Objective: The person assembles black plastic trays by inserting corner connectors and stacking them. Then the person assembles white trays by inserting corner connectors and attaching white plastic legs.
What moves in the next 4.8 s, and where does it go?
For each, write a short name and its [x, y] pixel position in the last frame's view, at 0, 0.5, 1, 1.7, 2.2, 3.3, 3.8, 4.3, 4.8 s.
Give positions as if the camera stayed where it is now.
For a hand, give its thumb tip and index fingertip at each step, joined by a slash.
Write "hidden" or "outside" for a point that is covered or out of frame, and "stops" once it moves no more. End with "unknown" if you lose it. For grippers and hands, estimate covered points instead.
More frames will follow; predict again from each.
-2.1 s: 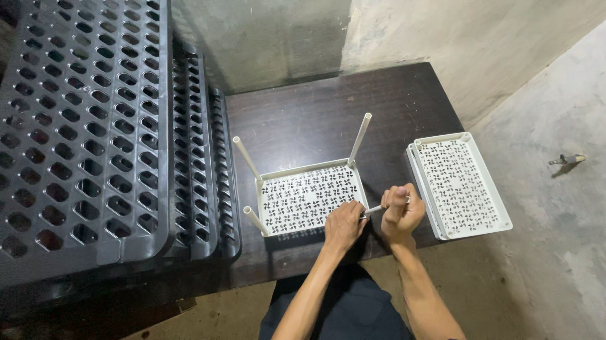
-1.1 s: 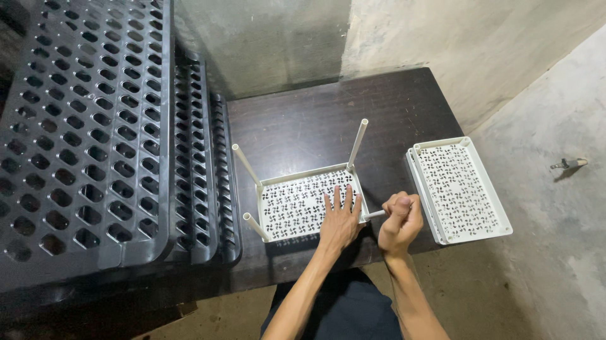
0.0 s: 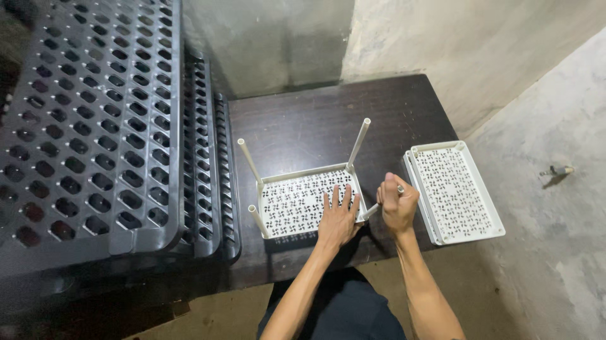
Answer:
left hand: [361, 224]/[357, 193] [361, 222]/[356, 191] [361, 223]/[357, 191] [361, 223]/[356, 192] [362, 222]/[358, 192] [251, 202]/[248, 196] [269, 159]/[263, 154] [269, 150]/[269, 168] [261, 182]/[256, 169]
right hand: [387, 174]/[388, 197] [396, 177]/[388, 197] [395, 182]/[389, 190] [391, 180]/[388, 199] [388, 179]/[384, 202] [335, 221]/[336, 209] [297, 238]/[287, 203] [314, 225]/[289, 201] [313, 227]/[287, 202]

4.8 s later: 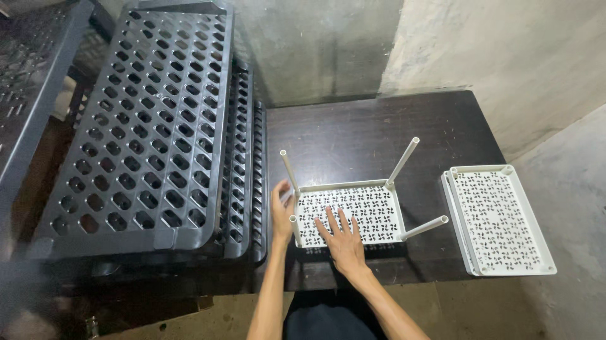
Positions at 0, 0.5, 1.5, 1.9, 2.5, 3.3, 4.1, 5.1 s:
white perforated tray: [499, 220] [499, 220] [501, 220] [526, 199] [394, 176] [371, 180] [367, 181] [369, 185]
left hand: [292, 195]/[288, 182] [297, 232]/[304, 228] [299, 239]/[306, 235] [297, 238]/[302, 233] [291, 225]/[288, 211] [286, 229]/[285, 208] [292, 233]/[284, 211] [292, 236]/[285, 212]
right hand: [341, 245]/[316, 217] [334, 256]/[318, 229] [472, 251]/[477, 242] [507, 249]/[514, 243] [452, 252]/[447, 236] [428, 236]/[419, 223] [426, 234]/[419, 221] [459, 240]/[474, 205]

